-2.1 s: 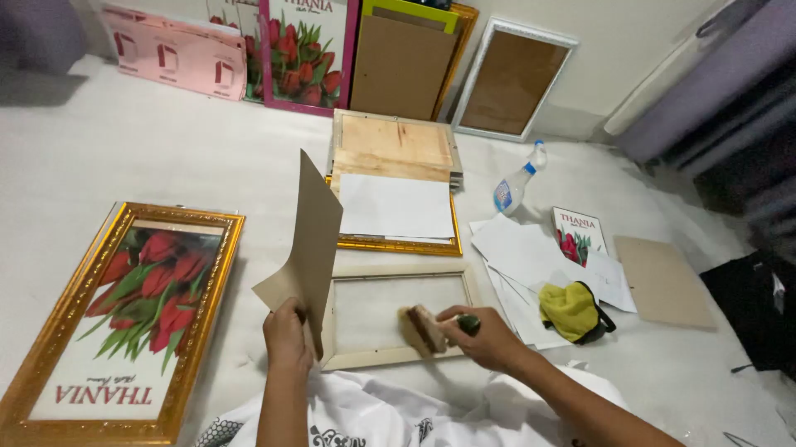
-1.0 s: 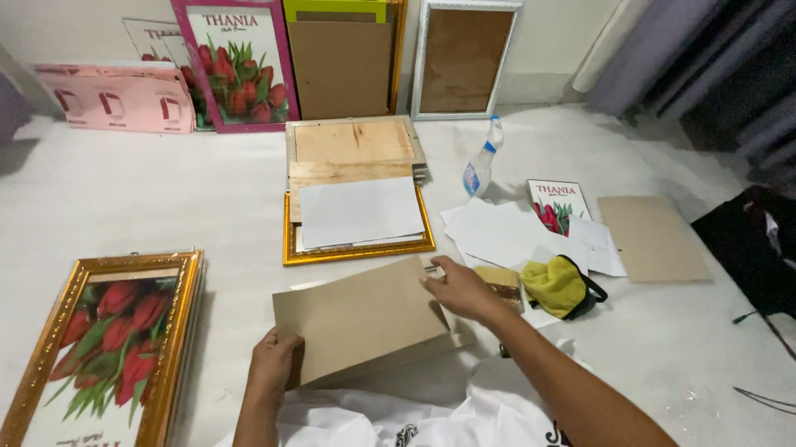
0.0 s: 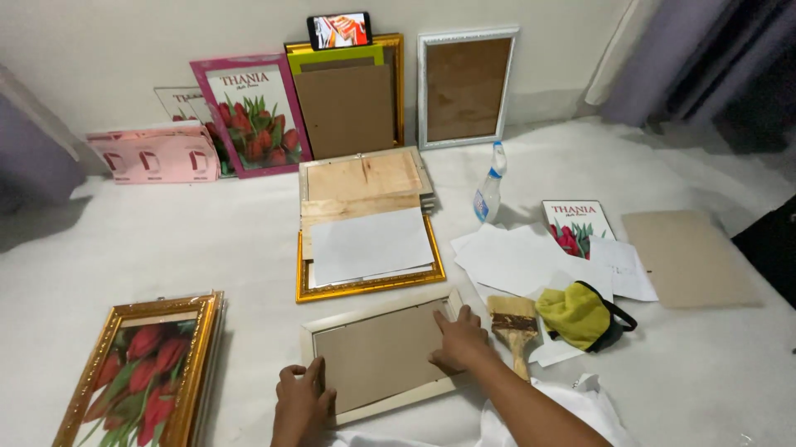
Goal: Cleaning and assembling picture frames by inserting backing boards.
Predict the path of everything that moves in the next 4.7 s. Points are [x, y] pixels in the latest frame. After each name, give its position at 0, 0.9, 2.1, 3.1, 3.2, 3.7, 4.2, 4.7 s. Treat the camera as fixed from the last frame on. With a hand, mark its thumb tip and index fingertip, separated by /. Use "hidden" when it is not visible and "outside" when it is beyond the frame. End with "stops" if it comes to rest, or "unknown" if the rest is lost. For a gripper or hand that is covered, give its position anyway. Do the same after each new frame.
left hand: [329, 393]/[318, 361] [351, 395]/[341, 367] [338, 393]/[322, 363] [349, 401]/[324, 362] [349, 401]/[323, 364] [340, 400]/[328, 366] [332, 382]/[337, 344] [329, 386]/[335, 340]
right hand: [432, 359]/[437, 310] [443, 377]/[437, 331] [433, 381]/[427, 332] [432, 383]/[425, 332] [432, 384]/[425, 333] [435, 387]/[427, 333] [438, 387]/[426, 335] [447, 374]/[428, 333]

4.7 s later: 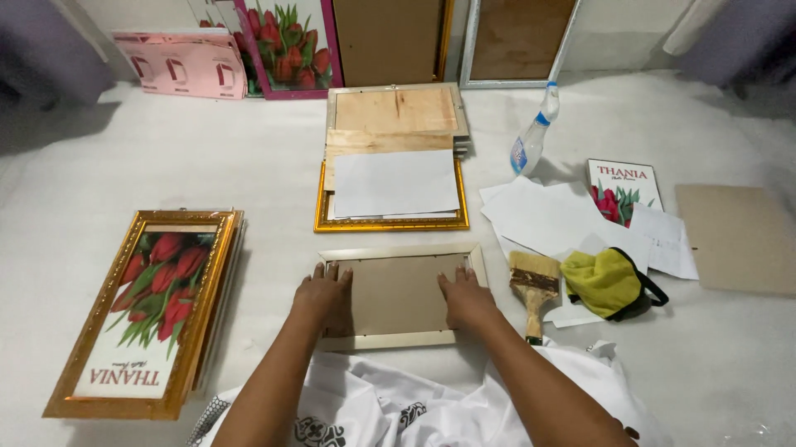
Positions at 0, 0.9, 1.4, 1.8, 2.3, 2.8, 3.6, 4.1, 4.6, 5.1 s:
brown cardboard backing sheet: [397, 294] [401, 297] [405, 299] [406, 298] [407, 299] [407, 300] [411, 307] stops
white paper sheet: [394, 184] [394, 184] [394, 184] [394, 184] [394, 184] [394, 184] [404, 186] [517, 201] [551, 218] [551, 218]
light plywood backing board: [389, 143] [389, 143] [389, 143] [389, 143] [389, 143] [389, 143] [389, 143] [389, 143] [389, 143] [383, 160]
left hand: [339, 313]/[349, 272] [349, 330]/[339, 287] [351, 311]/[345, 279] [350, 311]/[344, 277] [351, 312]/[342, 274] [354, 300]/[336, 274] [361, 281]/[345, 264] [358, 279]/[343, 264] [357, 280]/[343, 264] [354, 265]/[337, 249]
right hand: [455, 317]/[441, 277] [444, 308]/[462, 264] [442, 304]/[471, 258] [447, 304]/[473, 260] [444, 306]/[474, 262] [449, 298]/[475, 269] [445, 198]/[474, 190] [578, 214]/[589, 215] [532, 198]/[551, 192] [444, 164]/[460, 162]

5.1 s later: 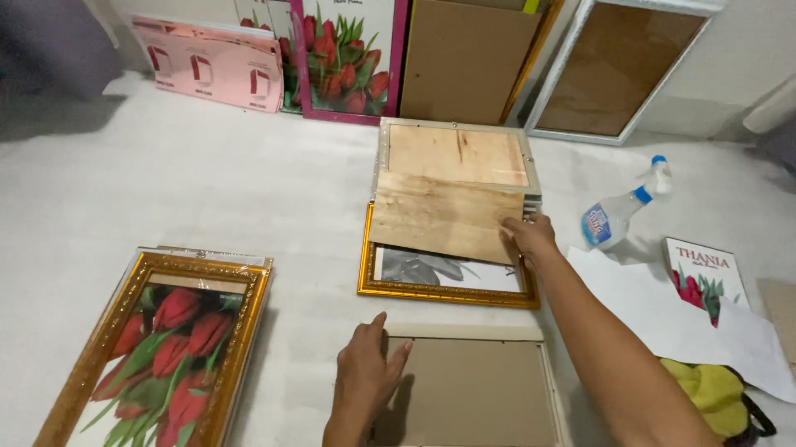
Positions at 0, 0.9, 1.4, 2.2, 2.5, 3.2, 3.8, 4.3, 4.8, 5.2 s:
light plywood backing board: [448, 216] outside outside outside [532, 436] [478, 393] [483, 396] [468, 392] [477, 401] [479, 403]
left hand: [405, 345]/[381, 318] [387, 385]/[381, 372] [399, 423]/[368, 400] [399, 419]/[353, 381] [381, 389]/[368, 370] [376, 389]/[363, 387] [381, 382]/[371, 380] [371, 388]/[360, 368] [370, 377]/[365, 367] [359, 387]/[362, 359]
right hand: [506, 222]/[521, 220] [554, 383]/[557, 356] [550, 365]/[564, 340] [569, 382]/[592, 347] [580, 371]/[599, 331] [522, 388]/[539, 365] [519, 395]/[538, 367] [513, 411]/[534, 360] [509, 438]/[521, 360] [519, 439]/[521, 348]

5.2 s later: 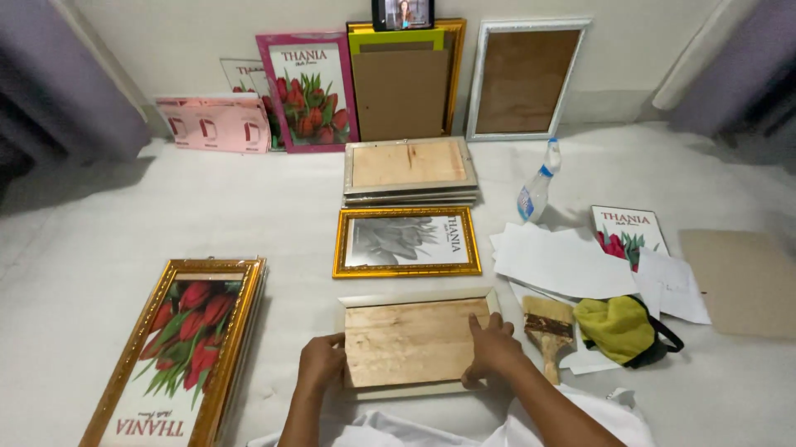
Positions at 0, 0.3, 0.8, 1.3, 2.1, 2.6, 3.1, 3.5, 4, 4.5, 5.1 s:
left hand: [340, 357]/[344, 337] [345, 345]/[330, 351] [347, 343]/[334, 354] [347, 337]/[333, 353] [346, 340]/[334, 353] [348, 338]/[337, 352] [348, 348]/[346, 349] [355, 353]/[351, 337] [361, 353]/[348, 336] [343, 345]/[339, 334] [346, 352]/[346, 339]
right hand: [473, 385]/[473, 314] [479, 381]/[477, 315] [479, 381]/[479, 318] [478, 380]/[480, 317] [473, 380]/[480, 318] [473, 380]/[480, 318] [474, 379]/[480, 319] [483, 378]/[478, 317] [475, 374]/[481, 322] [496, 336]/[498, 318] [504, 365]/[510, 346]

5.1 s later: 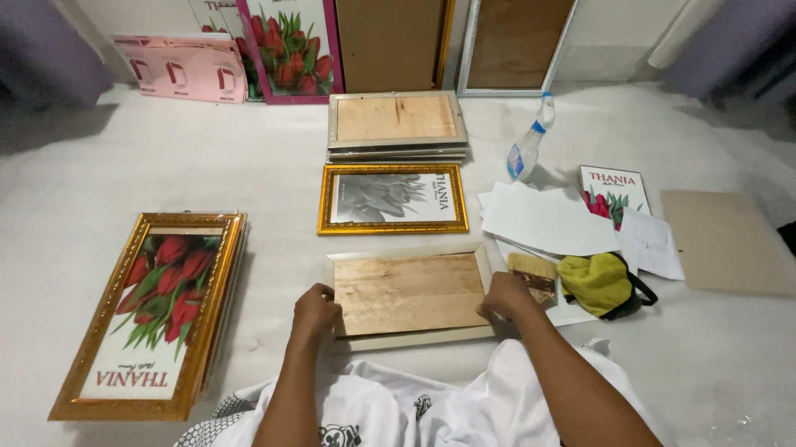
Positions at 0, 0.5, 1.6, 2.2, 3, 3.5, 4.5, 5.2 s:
left hand: [333, 308]/[332, 295] [340, 304]/[334, 294] [346, 312]/[337, 313] [343, 311]/[339, 305] [330, 288]/[328, 288] [331, 301]/[318, 307] [337, 291]/[324, 307] [342, 285]/[319, 286]
right hand: [487, 319]/[493, 301] [474, 327]/[491, 291] [482, 311]/[492, 279] [454, 304]/[469, 267] [450, 309]/[461, 265] [449, 320]/[455, 268] stops

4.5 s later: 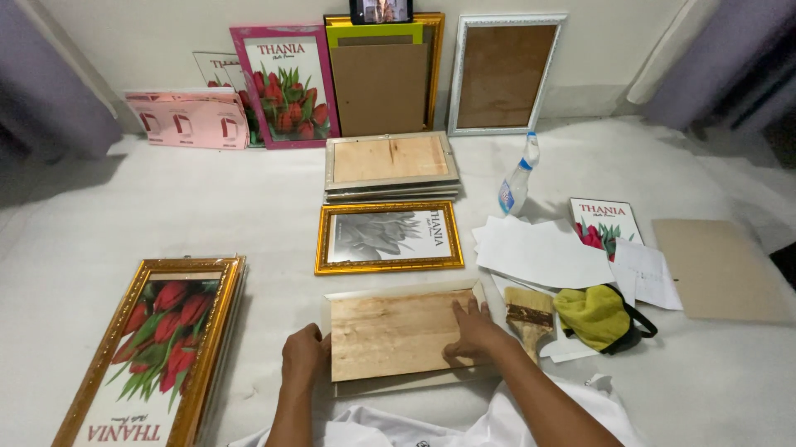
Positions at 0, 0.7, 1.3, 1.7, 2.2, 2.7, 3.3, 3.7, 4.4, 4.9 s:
left hand: [335, 332]/[322, 349] [340, 325]/[317, 327] [331, 313]/[334, 326] [336, 323]/[334, 331] [339, 330]/[335, 337] [382, 360]/[384, 328] [390, 383]/[386, 330] [400, 378]/[386, 330] [411, 377]/[411, 335] [407, 362]/[410, 340]
right hand: [448, 357]/[454, 302] [449, 354]/[453, 303] [449, 338]/[455, 308] [435, 359]/[451, 312] [444, 371]/[429, 316] [444, 373]/[425, 311] [437, 381]/[428, 313] [474, 332]/[480, 312] [490, 325]/[490, 326] [492, 322]/[499, 324]

